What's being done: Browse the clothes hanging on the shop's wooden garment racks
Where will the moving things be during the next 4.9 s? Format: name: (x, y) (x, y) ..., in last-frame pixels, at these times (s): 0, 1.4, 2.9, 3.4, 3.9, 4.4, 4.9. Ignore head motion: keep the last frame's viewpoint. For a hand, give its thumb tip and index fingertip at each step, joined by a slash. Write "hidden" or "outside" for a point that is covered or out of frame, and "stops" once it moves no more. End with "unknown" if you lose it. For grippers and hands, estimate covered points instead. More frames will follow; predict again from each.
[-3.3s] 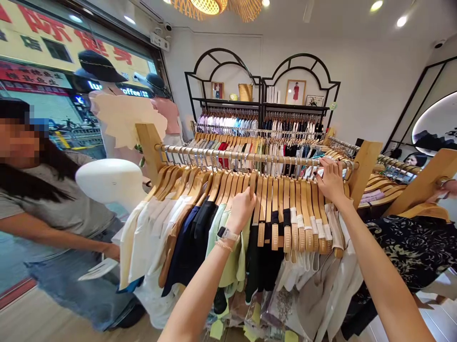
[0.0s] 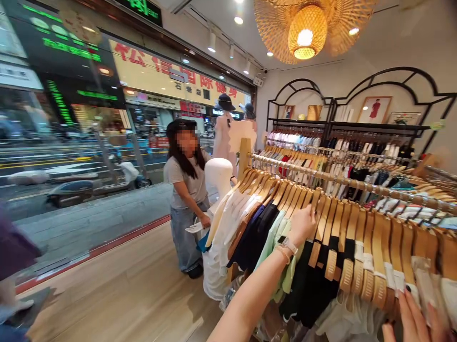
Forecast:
right hand: (384, 317)/(398, 289) (405, 317)/(394, 275) (385, 311)/(382, 271) (379, 315)/(389, 280) (373, 314)/(379, 276) (382, 310)/(386, 280) (387, 307)/(377, 278)

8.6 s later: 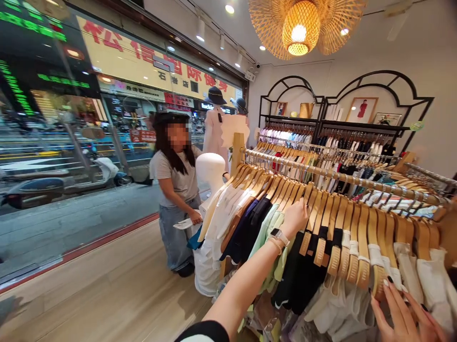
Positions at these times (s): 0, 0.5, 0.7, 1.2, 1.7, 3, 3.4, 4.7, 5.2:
right hand: (383, 299)/(392, 283) (378, 292)/(375, 278) (380, 294)/(375, 279) (380, 297)/(381, 277) (382, 296)/(384, 277) (371, 301)/(379, 289) (346, 278)/(345, 276) unknown

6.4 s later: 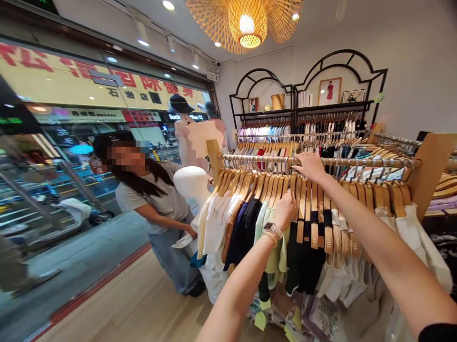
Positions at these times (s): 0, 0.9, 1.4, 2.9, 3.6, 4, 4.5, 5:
right hand: (294, 164)/(295, 157) (283, 162)/(287, 157) (286, 163)/(287, 158) (280, 166)/(282, 156) (282, 165)/(281, 155) (282, 166)/(281, 152) (280, 166)/(283, 155) (289, 165)/(287, 158)

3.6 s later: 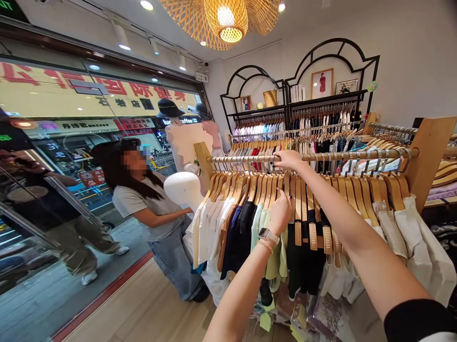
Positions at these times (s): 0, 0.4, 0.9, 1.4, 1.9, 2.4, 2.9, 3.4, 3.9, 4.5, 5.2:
left hand: (288, 198)/(280, 188) (288, 198)/(280, 188) (290, 199)/(282, 186) (289, 199)/(285, 183) (289, 205)/(291, 193) (289, 255)/(294, 234) (267, 258)/(257, 236) (287, 244)/(289, 223) (285, 251)/(289, 230) (271, 260)/(275, 233) (269, 261)/(273, 236)
right hand: (275, 165)/(273, 154) (275, 166)/(272, 151) (272, 165)/(275, 154) (281, 164)/(279, 157) (281, 161)/(280, 155) stops

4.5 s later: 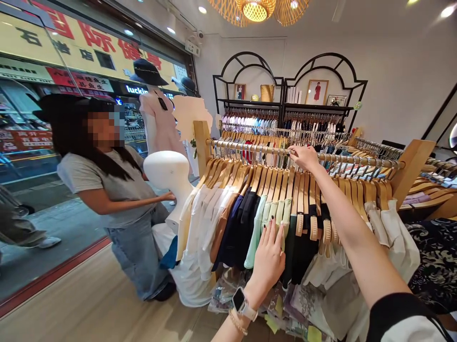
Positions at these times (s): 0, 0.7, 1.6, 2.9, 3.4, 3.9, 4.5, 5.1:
left hand: (274, 250)/(283, 224) (270, 252)/(279, 226) (280, 250)/(283, 227) (273, 226)/(270, 215) (273, 233)/(279, 218) (274, 235)/(282, 219) (281, 227)/(282, 211) (273, 229)/(288, 212)

